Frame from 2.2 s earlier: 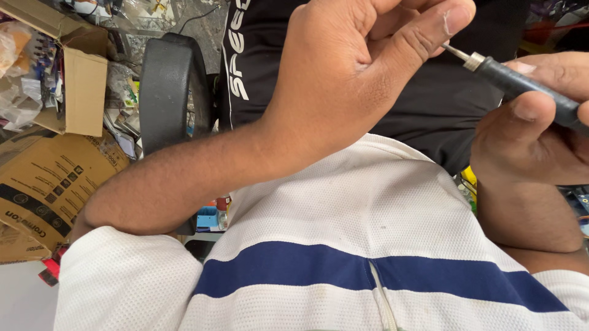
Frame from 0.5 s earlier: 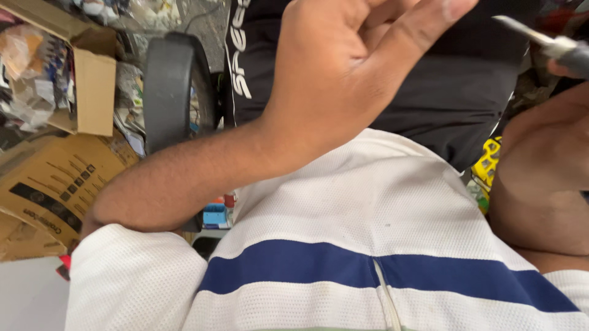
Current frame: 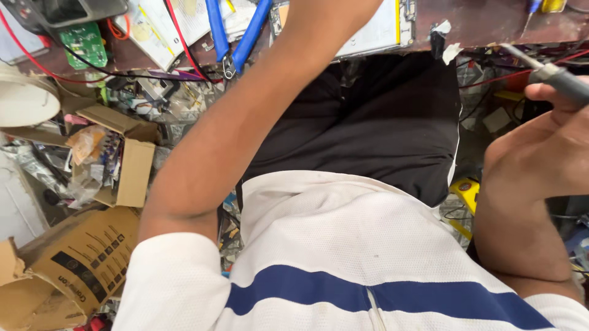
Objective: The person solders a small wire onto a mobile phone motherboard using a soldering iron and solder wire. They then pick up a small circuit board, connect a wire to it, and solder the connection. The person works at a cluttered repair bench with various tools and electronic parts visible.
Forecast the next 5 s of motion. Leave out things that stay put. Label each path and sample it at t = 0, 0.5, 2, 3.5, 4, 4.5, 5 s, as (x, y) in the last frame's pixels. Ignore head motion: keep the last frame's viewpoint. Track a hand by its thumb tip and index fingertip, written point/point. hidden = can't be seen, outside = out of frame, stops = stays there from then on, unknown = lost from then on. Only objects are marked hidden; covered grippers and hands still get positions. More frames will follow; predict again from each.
soldering iron with dark grey handle: (569, 85) (481, 6) (432, 11) (411, 105) (419, 114) (387, 127) (396, 136)
small red and black wire: hidden hidden (335, 60) (304, 125) (298, 86) (271, 113) (284, 176)
right hand: outside/(563, 98) (500, 51)/(478, 28) (365, 66)/(412, 17) (375, 138)/(414, 124) (408, 140)/(426, 112) (378, 143)/(392, 128) (359, 162)/(387, 153)

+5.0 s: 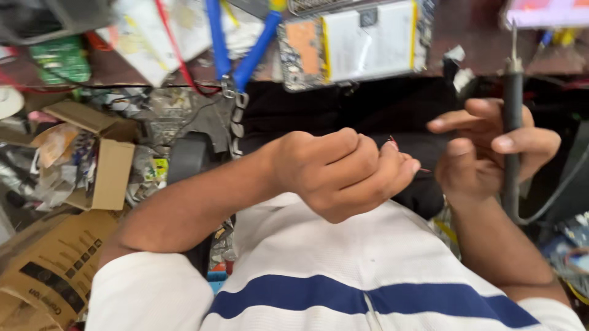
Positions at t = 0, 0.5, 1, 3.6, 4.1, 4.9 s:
soldering iron with dark grey handle: (513, 115) (471, 118) (484, 106) (332, 4) outside (318, 29)
small red and black wire: (405, 158) (399, 167) (400, 134) hidden hidden hidden
left hand: (389, 152)/(399, 144) (382, 166)/(384, 160) (398, 149)/(396, 130) (348, 3)/(353, 0) (352, 10)/(357, 7) (339, 53)/(345, 51)
right hand: (458, 145)/(498, 134) (410, 166)/(470, 141) (412, 139)/(475, 122) unknown

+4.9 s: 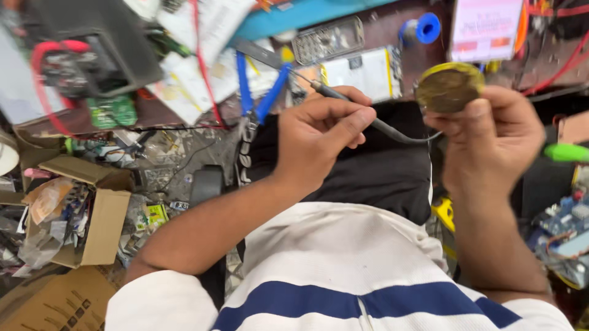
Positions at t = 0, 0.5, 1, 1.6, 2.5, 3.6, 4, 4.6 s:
soldering iron with dark grey handle: (342, 99) (352, 122) (343, 117) (343, 114) (343, 112) (341, 107) (344, 113) (347, 114)
small red and black wire: hidden (384, 137) (382, 130) (378, 132) (381, 129) (376, 123) (384, 124) (389, 126)
round yellow flux tin: (450, 87) (404, 123) (393, 125) (394, 129) (401, 126) (396, 120) (447, 85) (408, 80)
left hand: (362, 116)/(365, 114) (382, 143)/(376, 144) (376, 138)/(372, 143) (378, 138)/(371, 144) (377, 136)/(370, 144) (374, 129)/(365, 137) (378, 133)/(373, 138) (381, 135)/(379, 135)
right hand: (475, 97)/(468, 93) (430, 138)/(423, 131) (412, 144)/(417, 133) (405, 148)/(416, 140) (419, 145)/(425, 135) (409, 140)/(423, 130) (465, 102)/(465, 94) (452, 97)/(466, 85)

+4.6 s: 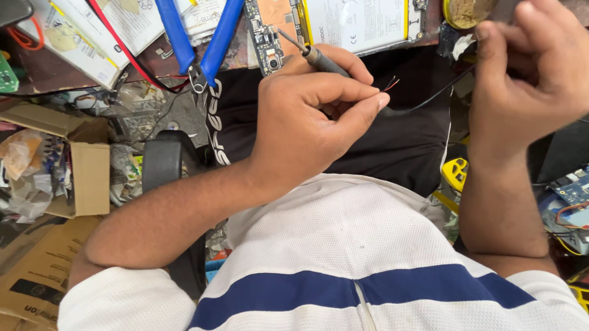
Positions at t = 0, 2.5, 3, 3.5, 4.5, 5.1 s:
soldering iron with dark grey handle: (329, 66) (466, 60) (465, 61) (525, 46) (433, 86) (427, 85)
small red and black wire: (389, 86) hidden hidden hidden outside outside
right hand: (489, 36)/(515, 17) (466, 39)/(475, 56) (466, 32)/(473, 53) (545, 92)/(508, 65) (421, 97)/(447, 84) (415, 98)/(438, 85)

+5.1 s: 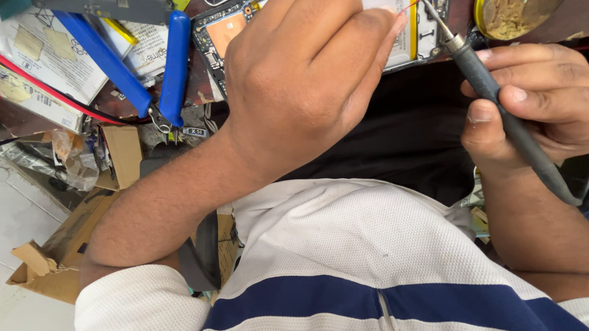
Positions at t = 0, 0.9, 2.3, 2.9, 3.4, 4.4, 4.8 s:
soldering iron with dark grey handle: (488, 90) (499, 83) (507, 81) (510, 83) (530, 74) (524, 80) (527, 78)
left hand: (376, 32)/(382, 23) (368, 29)/(388, 2) (404, 8)/(385, 35) (406, 3)/(393, 33) (407, 5)/(389, 37) (406, 15)/(391, 44) (402, 30)/(407, 22)
right hand: (469, 105)/(504, 92) (482, 105)/(520, 86) (492, 98)/(527, 81) (493, 102)/(530, 83) (513, 105)/(523, 85) (509, 101)/(541, 82) (511, 103)/(541, 82)

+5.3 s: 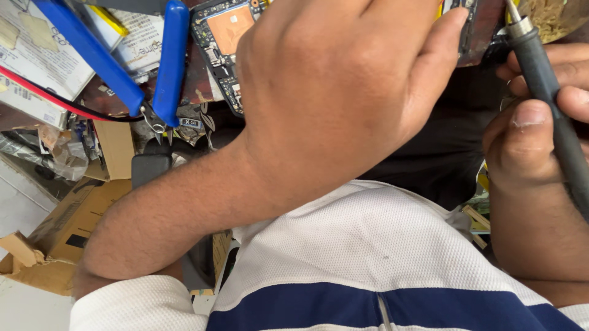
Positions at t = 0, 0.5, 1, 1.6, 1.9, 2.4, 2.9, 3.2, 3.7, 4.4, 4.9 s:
small red and black wire: hidden hidden hidden hidden hidden (456, 10) outside (459, 2) (448, 6) hidden hidden
left hand: (431, 36)/(413, 20) (411, 14)/(429, 11) (424, 30)/(431, 21) (414, 22)/outside (412, 11)/outside (418, 42)/(430, 14) (416, 30)/outside (420, 40)/(431, 12) (422, 34)/(416, 29) (387, 50)/(402, 37) (382, 45)/(400, 36)
right hand: (525, 115)/(555, 93) (530, 115)/(561, 92) (531, 118)/(569, 94) (527, 119)/(568, 93) (526, 119)/(562, 93) (528, 116)/(567, 92) (525, 115)/(560, 93) (527, 119)/(556, 94) (529, 121)/(566, 95) (526, 118)/(568, 94) (527, 121)/(573, 94)

